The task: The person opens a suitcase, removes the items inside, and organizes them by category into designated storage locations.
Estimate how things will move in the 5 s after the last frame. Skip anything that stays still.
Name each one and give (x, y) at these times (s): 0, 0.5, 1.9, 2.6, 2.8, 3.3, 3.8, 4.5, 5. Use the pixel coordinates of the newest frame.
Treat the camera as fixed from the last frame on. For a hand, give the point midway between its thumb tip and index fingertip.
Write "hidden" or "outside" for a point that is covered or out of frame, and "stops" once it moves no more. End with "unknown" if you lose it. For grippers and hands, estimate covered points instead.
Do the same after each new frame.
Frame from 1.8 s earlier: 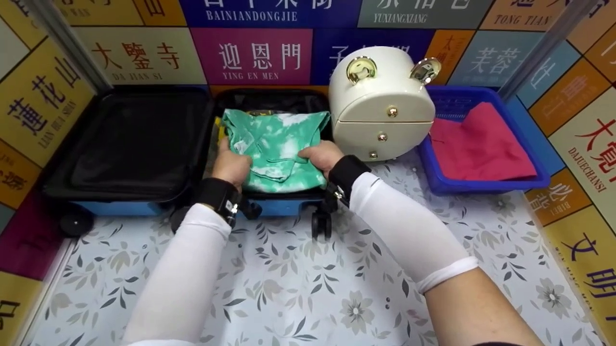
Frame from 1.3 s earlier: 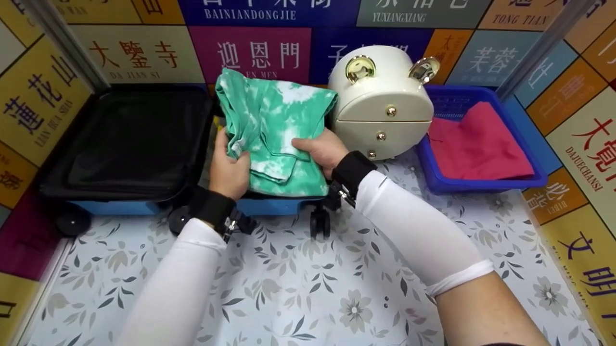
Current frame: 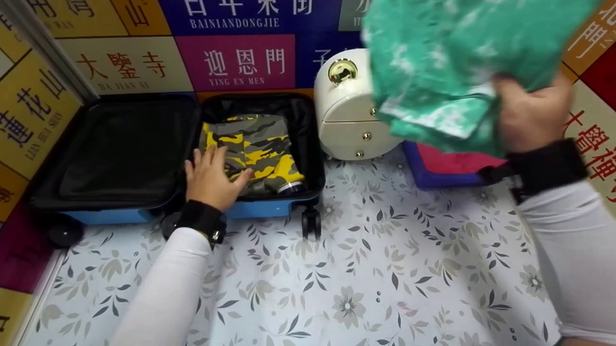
green and white tie-dye garment: (457, 67) (517, 84) (460, 131) stops
right hand: (501, 65) (554, 89) (496, 110) (490, 137) (487, 134) (481, 144) (464, 150) (301, 141) (289, 171)

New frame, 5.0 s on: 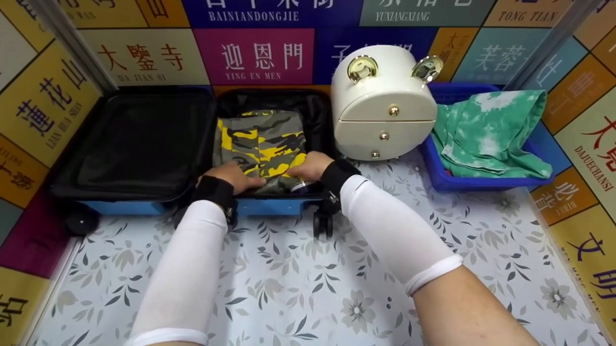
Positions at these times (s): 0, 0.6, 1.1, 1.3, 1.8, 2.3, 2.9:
grey and yellow camouflage garment: (263, 150) (266, 147) (266, 149) (267, 147) (275, 134) (277, 130) (277, 102)
left hand: (256, 168) (253, 159) (248, 160) (245, 156) (248, 140) (252, 145) (248, 126)
right hand: (303, 169) (301, 157) (304, 160) (299, 153) (300, 129) (297, 141) (308, 110)

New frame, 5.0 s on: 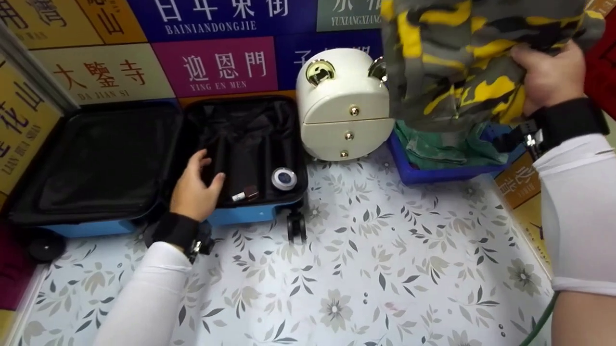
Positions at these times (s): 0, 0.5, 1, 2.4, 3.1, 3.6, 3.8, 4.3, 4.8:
cream half-round top drawer with gold knob: (350, 109) (350, 109) (350, 109) (350, 109) (347, 108) (348, 112) (350, 118) (357, 136) (357, 143)

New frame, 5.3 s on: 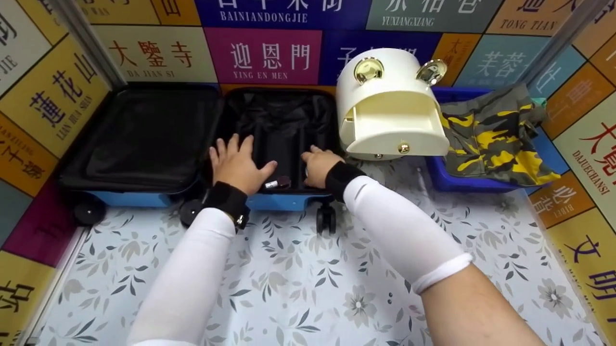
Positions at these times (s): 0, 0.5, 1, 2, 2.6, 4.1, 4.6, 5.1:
round silver and blue compact: (311, 172) (305, 173) (312, 139) (399, 117) (397, 119) hidden hidden hidden
cream half-round top drawer with gold knob: (399, 144) (399, 144) (399, 144) (399, 144) (399, 144) (393, 117) (393, 109) (394, 109)
right hand: (311, 164) (310, 169) (311, 130) (403, 115) (401, 116) (385, 120) (383, 130) (384, 143)

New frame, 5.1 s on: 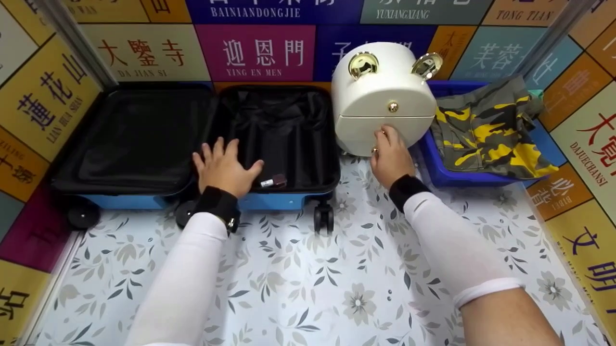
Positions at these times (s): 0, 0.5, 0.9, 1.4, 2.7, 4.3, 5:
small dark red cosmetic bottle with silver cap: (272, 181) (272, 181) (272, 181) (272, 181) (272, 181) hidden (377, 125)
cream rectangular middle drawer with gold knob: (376, 131) (378, 130) (381, 134) (388, 151) (390, 157) stops
right hand: (381, 139) (384, 128) (387, 133) (391, 151) (279, 158) (288, 180) (382, 129)

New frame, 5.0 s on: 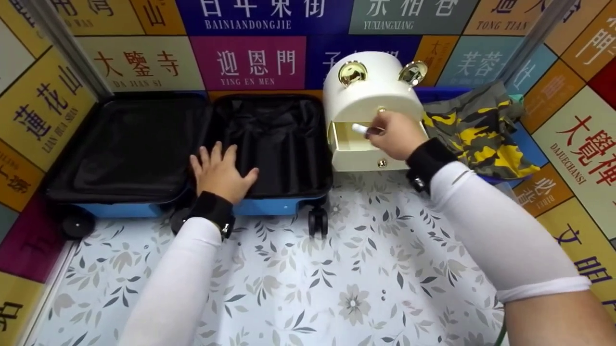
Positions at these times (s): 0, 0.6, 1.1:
small dark red cosmetic bottle with silver cap: (367, 130) (383, 146) (378, 147)
right hand: (372, 134) (394, 145) (396, 134)

